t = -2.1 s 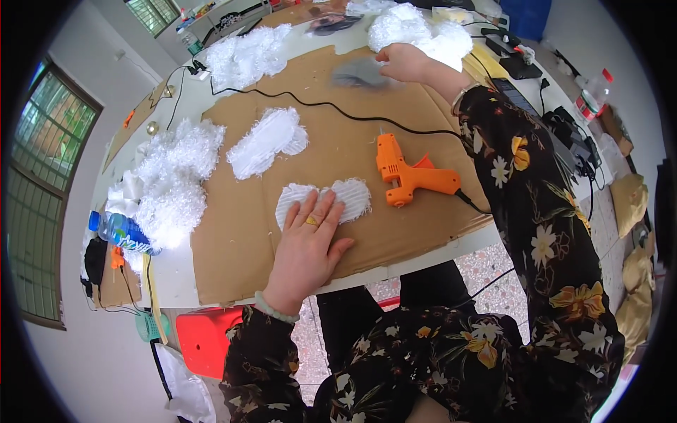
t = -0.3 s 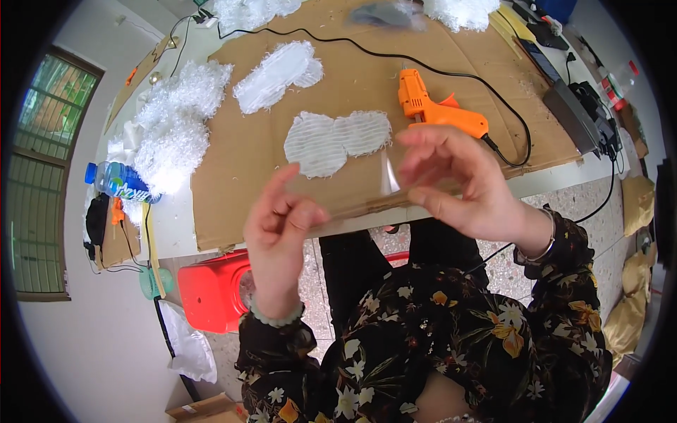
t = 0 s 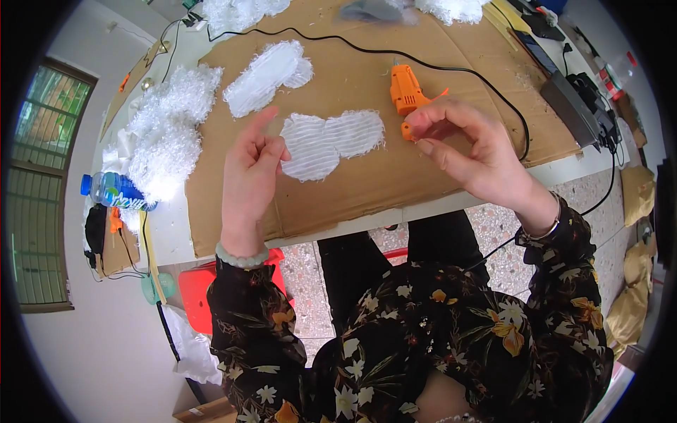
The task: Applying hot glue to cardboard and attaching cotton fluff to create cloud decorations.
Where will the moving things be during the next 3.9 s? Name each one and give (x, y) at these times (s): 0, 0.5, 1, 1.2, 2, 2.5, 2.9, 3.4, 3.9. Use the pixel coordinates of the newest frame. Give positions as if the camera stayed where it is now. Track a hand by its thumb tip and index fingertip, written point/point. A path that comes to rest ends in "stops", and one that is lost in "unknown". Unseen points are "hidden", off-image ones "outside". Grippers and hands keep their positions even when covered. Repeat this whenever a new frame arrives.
white ribbed fluffy fabric cutout: (331, 141) (331, 141) (325, 143) (326, 143) (321, 141) stops
clear plastic sheet: (347, 143) (346, 143) (327, 141) (327, 140) (321, 141) (319, 137) hidden hidden hidden
left hand: (273, 143)/(275, 112) (286, 142)/(289, 120) (292, 142)/(292, 122) (296, 143)/(295, 124) (264, 164)/(258, 147) (358, 206)/(337, 161) (355, 205)/(335, 164) (328, 188)/(326, 150) (314, 181)/(316, 152)
right hand: (431, 146)/(413, 120) (428, 143)/(411, 129) (373, 145)/(362, 131) (373, 145)/(363, 133) (376, 146)/(364, 134) (377, 147)/(362, 133) (360, 137)/(344, 126) (363, 120)/(346, 113) (365, 146)/(347, 140)

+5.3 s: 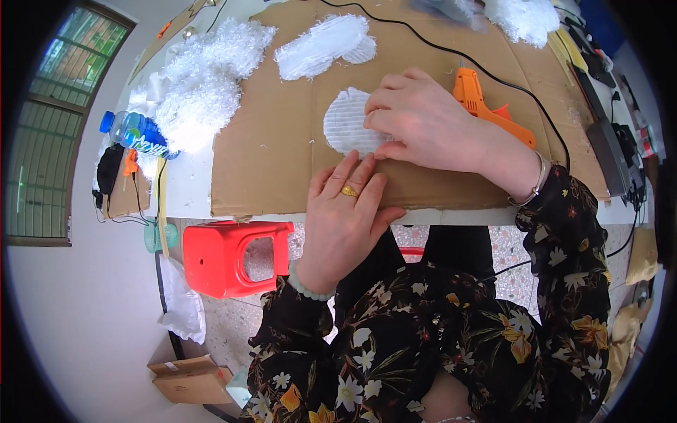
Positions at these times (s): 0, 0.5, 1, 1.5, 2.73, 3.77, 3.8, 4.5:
orange hot glue gun: (476, 99) (476, 99) (476, 99) (476, 99) (419, 81) (414, 90) stops
white ribbed fluffy fabric cutout: (352, 122) (350, 123) (366, 122) (382, 118) (377, 118) hidden hidden (375, 125)
left hand: (395, 209)/(379, 175) (393, 209)/(379, 176) (395, 208)/(382, 177) (382, 182)/(376, 141) (385, 182)/(379, 147) unknown
right hand: (386, 145)/(378, 126) (384, 147)/(378, 127) (394, 133)/(390, 109) (508, 146)/(495, 88) (427, 103)/(414, 99) (426, 113)/(419, 107) stops

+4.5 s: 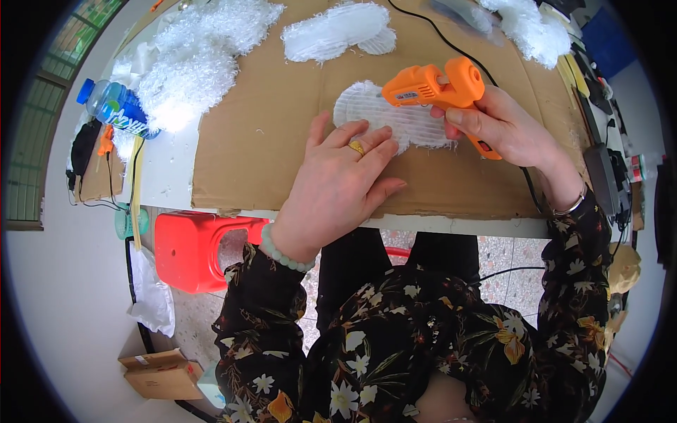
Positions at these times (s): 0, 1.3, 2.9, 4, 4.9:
orange hot glue gun: (442, 90) (448, 88) (458, 96) (458, 97) (478, 102)
right hand: (446, 117)/(436, 107) (453, 111)/(444, 113) (468, 125)/(455, 110) (464, 122)/(455, 120) (482, 127)/(468, 123)

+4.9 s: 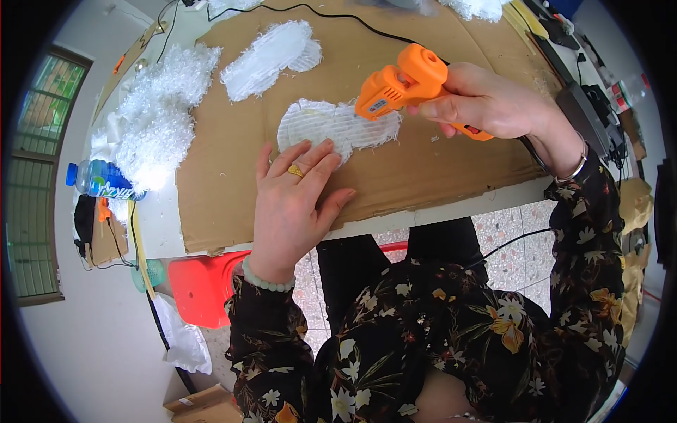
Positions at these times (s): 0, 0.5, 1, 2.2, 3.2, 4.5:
orange hot glue gun: (408, 86) (400, 85) (404, 84) (391, 64) (392, 68) (388, 73)
white ribbed fluffy fabric cutout: hidden hidden hidden (331, 121) (334, 133) (327, 135)
right hand: (422, 110)/(413, 108) (412, 111)/(403, 111) (413, 109)/(404, 106) (394, 74)/(362, 84) (391, 76)/(361, 87) (388, 83)/(360, 92)

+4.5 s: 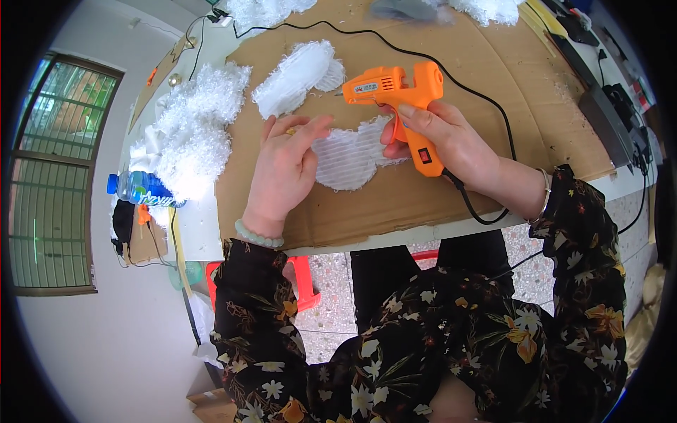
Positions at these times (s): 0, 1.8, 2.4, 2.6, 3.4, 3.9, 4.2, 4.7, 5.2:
orange hot glue gun: (404, 94) (427, 117) (439, 116) (445, 116) (449, 118) (459, 119) (465, 118) (452, 120) (459, 119)
white ribbed fluffy fabric cutout: (352, 153) (369, 150) (369, 150) (370, 150) (374, 148) (382, 148) (378, 147) (382, 145) (387, 145)
left hand: (304, 147)/(328, 117) (338, 129)/(353, 107) (338, 130)/(353, 111) (338, 131)/(354, 114) (346, 132)/(367, 117) (357, 139)/(380, 124) (348, 135)/(374, 117) (352, 135)/(380, 112) (362, 138)/(385, 117)
right hand: (403, 106)/(381, 113) (430, 140)/(441, 151) (445, 141)/(437, 129) (448, 139)/(441, 134) (453, 143)/(444, 140) (461, 143)/(457, 135) (469, 143)/(456, 120) (455, 146)/(447, 139) (462, 145)/(458, 137)

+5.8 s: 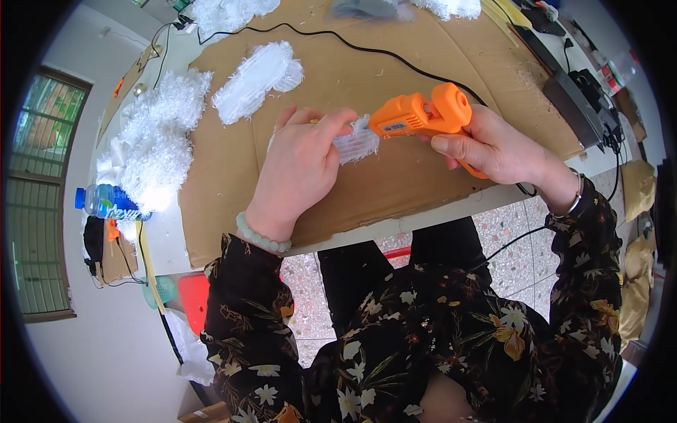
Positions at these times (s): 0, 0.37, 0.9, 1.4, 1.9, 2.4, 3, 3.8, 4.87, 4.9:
orange hot glue gun: (428, 116) (444, 105) (457, 97) (444, 94) (440, 98) (461, 89) (378, 93) (361, 77) (311, 118) (307, 122)
white ribbed fluffy fabric cutout: (352, 144) (344, 144) (287, 131) (283, 124) (286, 117) (330, 135) (346, 184) (333, 169) (305, 180) (303, 181)
left hand: (324, 142)/(351, 116) (316, 149)/(338, 113) (256, 125)/(257, 89) (222, 148)/(219, 126) (296, 165)/(287, 149) (317, 181)/(324, 167) (302, 240)/(304, 224) (330, 219)/(335, 204) (322, 225)/(327, 204) (324, 227)/(329, 206)
right hand: (434, 145)/(430, 140) (447, 135)/(430, 116) (475, 107)/(439, 102) (471, 104)/(431, 110) (463, 109)/(426, 110) (483, 103)/(443, 110) (391, 84)/(360, 115) (364, 67)/(346, 100) (321, 107)/(303, 136) (314, 112)/(297, 138)

